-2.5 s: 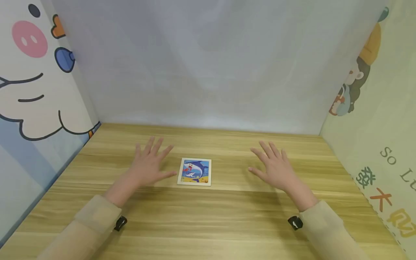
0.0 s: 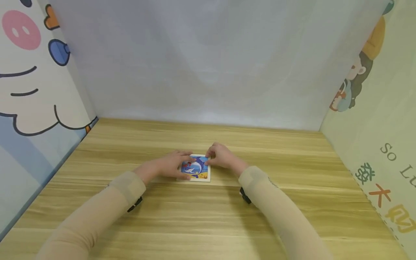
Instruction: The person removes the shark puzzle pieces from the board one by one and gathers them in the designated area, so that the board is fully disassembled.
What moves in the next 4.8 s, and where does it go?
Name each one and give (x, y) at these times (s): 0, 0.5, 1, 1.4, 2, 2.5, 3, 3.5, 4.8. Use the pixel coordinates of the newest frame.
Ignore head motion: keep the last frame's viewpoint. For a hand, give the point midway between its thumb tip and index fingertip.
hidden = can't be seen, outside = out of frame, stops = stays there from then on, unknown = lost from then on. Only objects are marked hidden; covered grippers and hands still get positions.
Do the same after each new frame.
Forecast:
light blue corner puzzle piece: (204, 160) (205, 158) (206, 157) (213, 153) (238, 149) (255, 149) (257, 155) stops
right hand: (204, 159) (205, 157) (206, 155) (213, 150) (236, 145) (253, 146) (255, 151) (256, 152) (226, 142)

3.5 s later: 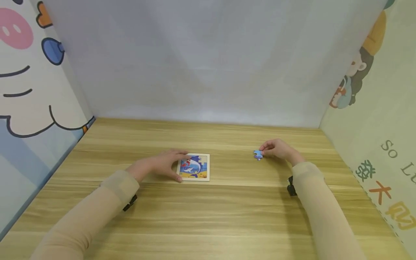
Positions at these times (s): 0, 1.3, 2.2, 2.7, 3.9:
right hand: (256, 150) (226, 141) (201, 156) (198, 159) (198, 158)

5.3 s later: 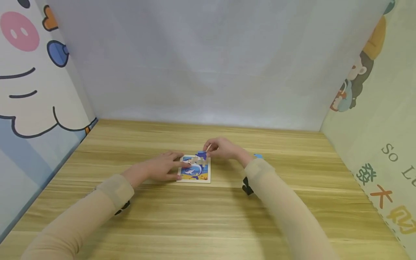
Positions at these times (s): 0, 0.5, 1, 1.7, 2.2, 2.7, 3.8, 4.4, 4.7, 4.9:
dark blue shark fin puzzle piece: (202, 155) (218, 150) (236, 152) (243, 156) stops
right hand: (203, 152) (218, 147) (235, 149) (242, 152) (238, 147) (224, 141) (190, 159) stops

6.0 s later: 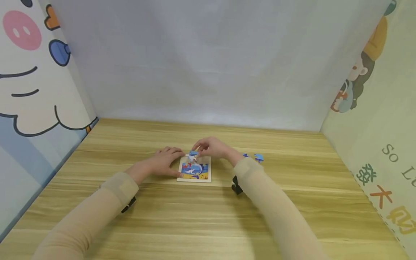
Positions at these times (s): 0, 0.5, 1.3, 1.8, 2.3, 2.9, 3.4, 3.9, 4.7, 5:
blue and white corner puzzle piece: (192, 155) (206, 150) (228, 155) stops
blue striped edge puzzle piece: (204, 168) (204, 168) (204, 168) (204, 168) (204, 168) (204, 168) (204, 168) (204, 167) (205, 164) (210, 158)
right hand: (194, 152) (205, 147) (226, 151) (227, 150) (218, 149) (205, 160) (204, 166) (204, 166) (206, 160) (211, 155)

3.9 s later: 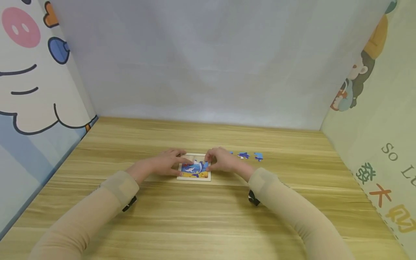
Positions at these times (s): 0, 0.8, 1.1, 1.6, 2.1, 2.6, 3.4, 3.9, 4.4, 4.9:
blue striped edge puzzle piece: (204, 166) (205, 162) (210, 157) (233, 154) (253, 160) (261, 167) stops
right hand: (204, 164) (206, 159) (211, 154) (231, 151) (251, 157) (258, 163) (257, 162) (240, 151) (216, 148) (196, 154)

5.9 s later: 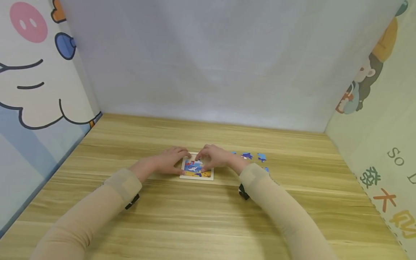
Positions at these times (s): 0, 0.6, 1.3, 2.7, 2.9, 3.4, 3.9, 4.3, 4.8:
pale blue shark belly puzzle piece: (198, 165) (198, 164) (199, 164) (233, 158) (240, 160) (250, 166) stops
right hand: (197, 163) (196, 163) (197, 159) (229, 153) (237, 154) (246, 160) (244, 162) (245, 159) (235, 149)

